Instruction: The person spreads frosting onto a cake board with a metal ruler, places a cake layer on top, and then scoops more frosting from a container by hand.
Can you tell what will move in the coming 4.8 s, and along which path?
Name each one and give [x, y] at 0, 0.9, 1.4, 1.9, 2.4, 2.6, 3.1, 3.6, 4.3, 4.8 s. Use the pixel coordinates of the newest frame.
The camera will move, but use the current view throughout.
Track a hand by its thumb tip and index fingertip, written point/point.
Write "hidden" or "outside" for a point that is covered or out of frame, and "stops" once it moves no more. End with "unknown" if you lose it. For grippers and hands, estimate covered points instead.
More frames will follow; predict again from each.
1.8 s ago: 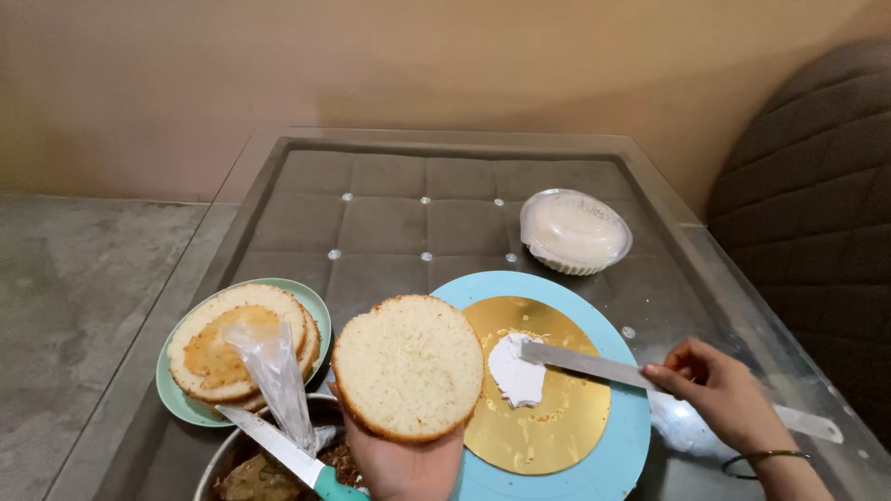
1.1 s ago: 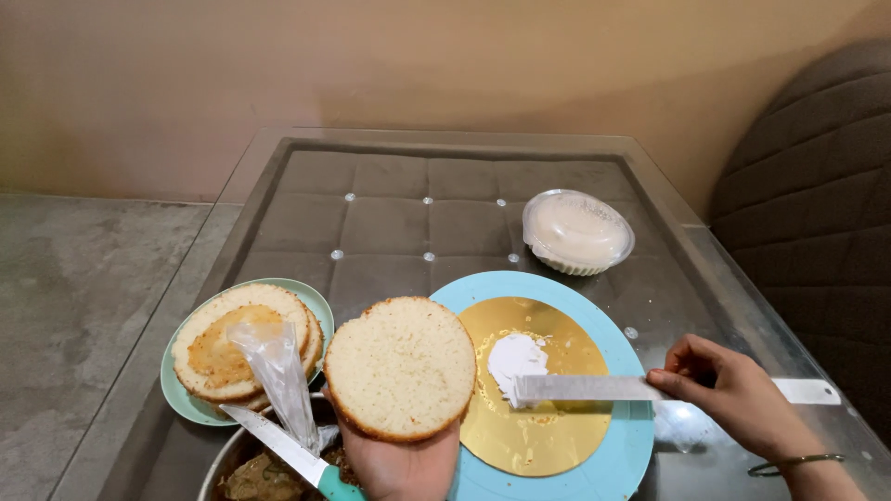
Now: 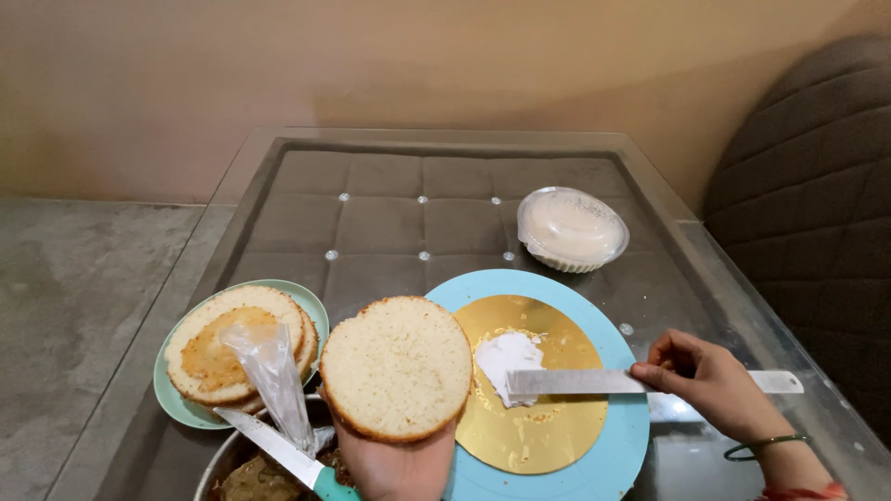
long metal ruler: [654, 381] [648, 380] [634, 366] [643, 354] [649, 340] [651, 336] [662, 353] [647, 377] [710, 392] [707, 391]
round sponge cake layer: [395, 367] [397, 365] [399, 367] [397, 364] [397, 361] [396, 361] [396, 360] [416, 359] stops
left hand: [327, 382]/[362, 327] [325, 381]/[367, 329] [329, 382]/[369, 332] [327, 380]/[370, 330] [331, 375]/[371, 320] [329, 378]/[369, 321] [328, 374]/[368, 320] [343, 367]/[392, 314] [345, 367]/[391, 320] [343, 369]/[390, 322]
right hand: [632, 367]/[651, 372] [627, 369]/[648, 371] [601, 353]/[630, 362] [634, 341]/[646, 354] [657, 308]/[633, 356] [671, 306]/[631, 342] [675, 303]/[656, 309] [654, 306]/[656, 276] [683, 292]/[680, 339] [663, 301]/[688, 357]

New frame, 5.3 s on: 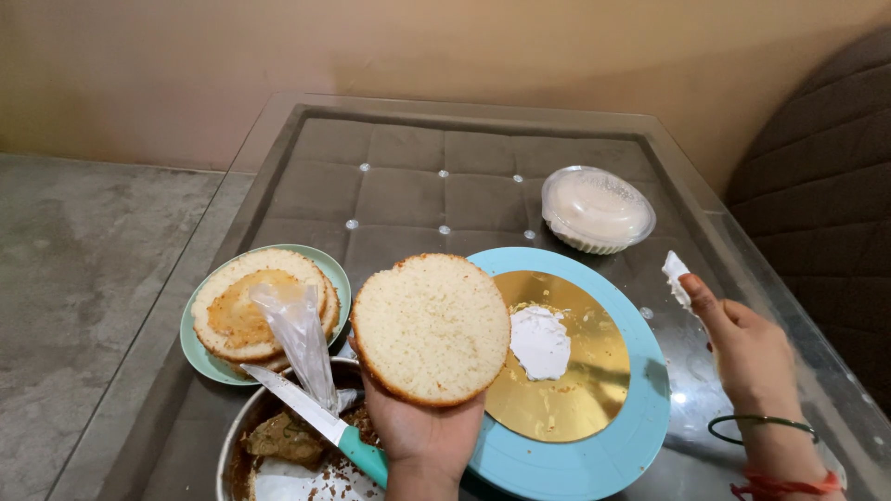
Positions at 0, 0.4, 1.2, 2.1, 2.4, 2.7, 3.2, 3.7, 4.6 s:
long metal ruler: [731, 383] [742, 383] [770, 382] [735, 380] [750, 380] [755, 384] [745, 383] [737, 379] [738, 388]
right hand: [691, 287]/[710, 347] [718, 277]/[705, 311] [767, 274]/[735, 300] [714, 283]/[704, 325] [784, 269]/[724, 323] [757, 267]/[735, 332] [711, 283]/[710, 323] [724, 279]/[703, 317] [715, 288]/[684, 300]

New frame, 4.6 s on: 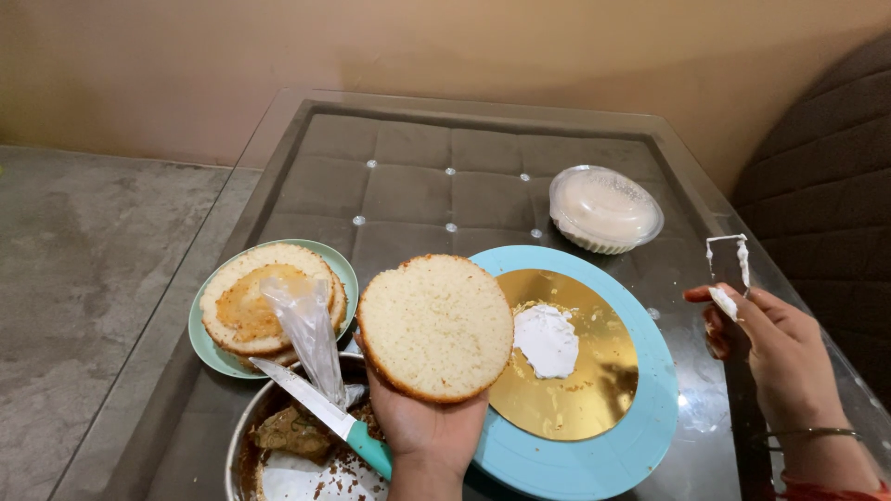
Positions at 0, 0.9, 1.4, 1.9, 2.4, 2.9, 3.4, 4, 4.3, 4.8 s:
long metal ruler: [746, 390] [759, 397] [750, 392] [740, 387] [725, 365] [731, 399] [697, 403] stops
right hand: [726, 290]/[693, 301] [776, 280]/[727, 341] [686, 302]/[685, 317] [754, 309]/[713, 309] [752, 295]/[704, 295] [735, 322]/[705, 322] [706, 325]/[700, 300] [632, 309]/[617, 318] [598, 294]/[592, 331] [599, 335]/[575, 319]

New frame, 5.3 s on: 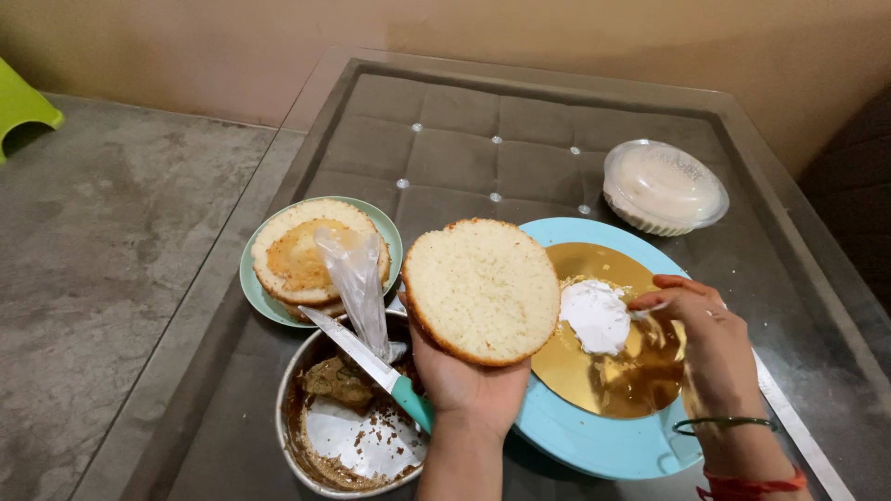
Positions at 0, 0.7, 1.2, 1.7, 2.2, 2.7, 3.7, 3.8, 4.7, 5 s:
round sponge cake layer: [480, 291] [481, 292] [480, 291] [482, 291] [549, 292] [573, 294] [599, 310] stops
left hand: [408, 293]/[458, 249] [406, 292]/[460, 248] [407, 293]/[457, 248] [408, 294]/[460, 249] [467, 274]/[538, 244] [482, 273]/[546, 253] [566, 291]/[525, 259] [565, 291]/[525, 259] [522, 277]/[524, 251] [512, 276]/[525, 250]
right hand: [665, 301]/[642, 304] [654, 310]/[625, 312] [644, 318]/[622, 311] [678, 327]/[665, 321] [650, 289]/[610, 282] [644, 300]/[632, 271] [647, 309]/[656, 282] [645, 309]/[655, 281] [707, 290]/[700, 269] [672, 319]/[660, 295]

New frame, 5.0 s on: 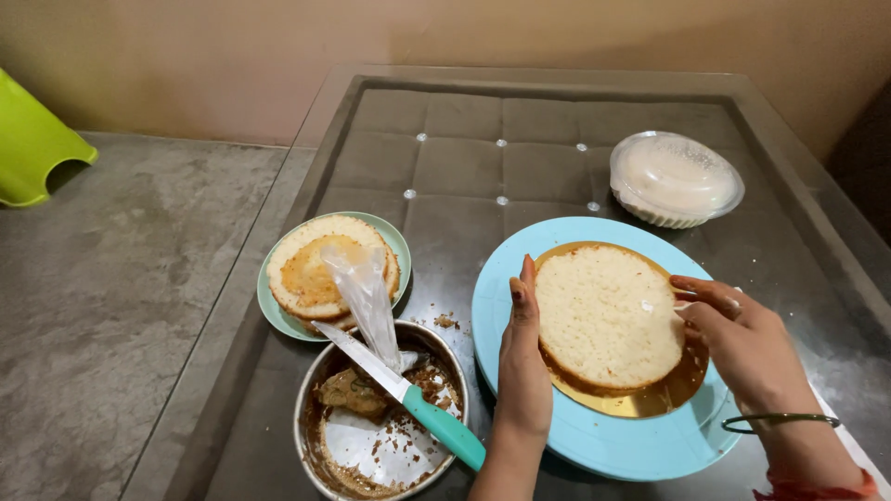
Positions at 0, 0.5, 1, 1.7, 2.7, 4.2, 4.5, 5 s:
round sponge cake layer: [608, 317] [615, 320] [624, 321] [718, 279] stops
left hand: [512, 288]/[529, 258] [503, 291]/[535, 263] [513, 292]/[546, 262] [471, 276]/[519, 233] [525, 281]/[514, 263] [524, 281]/[505, 275] [546, 290]/[533, 262] [531, 280]/[503, 277]
right hand: [692, 316]/[678, 292] [687, 307]/[676, 287] [672, 309]/[671, 286] [765, 267]/[751, 225] [714, 286]/[710, 263] [728, 272]/[727, 258] [721, 275]/[726, 271] [705, 274]/[710, 257]

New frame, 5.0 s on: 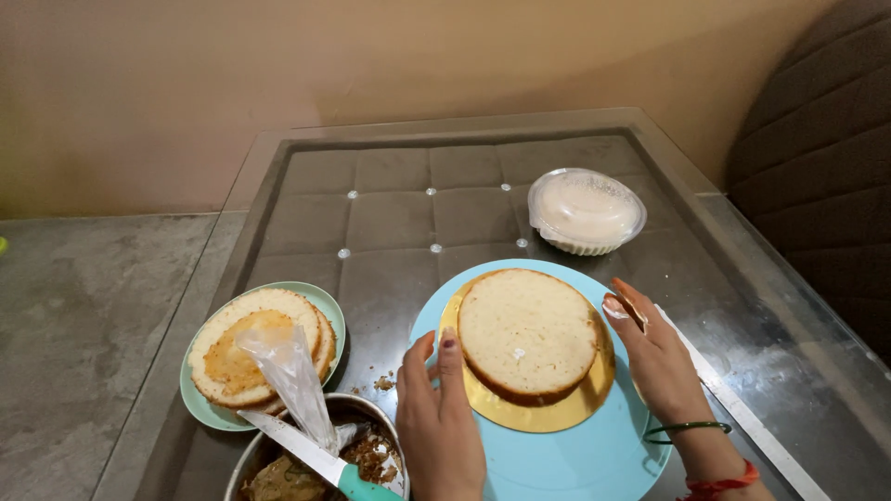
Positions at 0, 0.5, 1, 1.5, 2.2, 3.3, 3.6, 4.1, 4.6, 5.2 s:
round sponge cake layer: [528, 333] [528, 333] [526, 337] [531, 339] [535, 340] [522, 350] stops
left hand: [448, 335]/[429, 331] [444, 338]/[437, 318] [493, 343]/[465, 313] [466, 347]/[447, 315] [459, 345]/[445, 312] [406, 332]/[408, 322] [405, 335]/[404, 357] [409, 336]/[425, 324] [411, 327]/[405, 331] [425, 331]/[405, 339]
right hand: [611, 304]/[617, 285] [592, 310]/[596, 283] [584, 321]/[584, 291] [597, 319]/[578, 310] [600, 321]/[584, 306] [604, 331]/[602, 296] [606, 319]/[607, 294] [601, 327]/[609, 310] [611, 329]/[622, 307] [615, 317]/[620, 289]

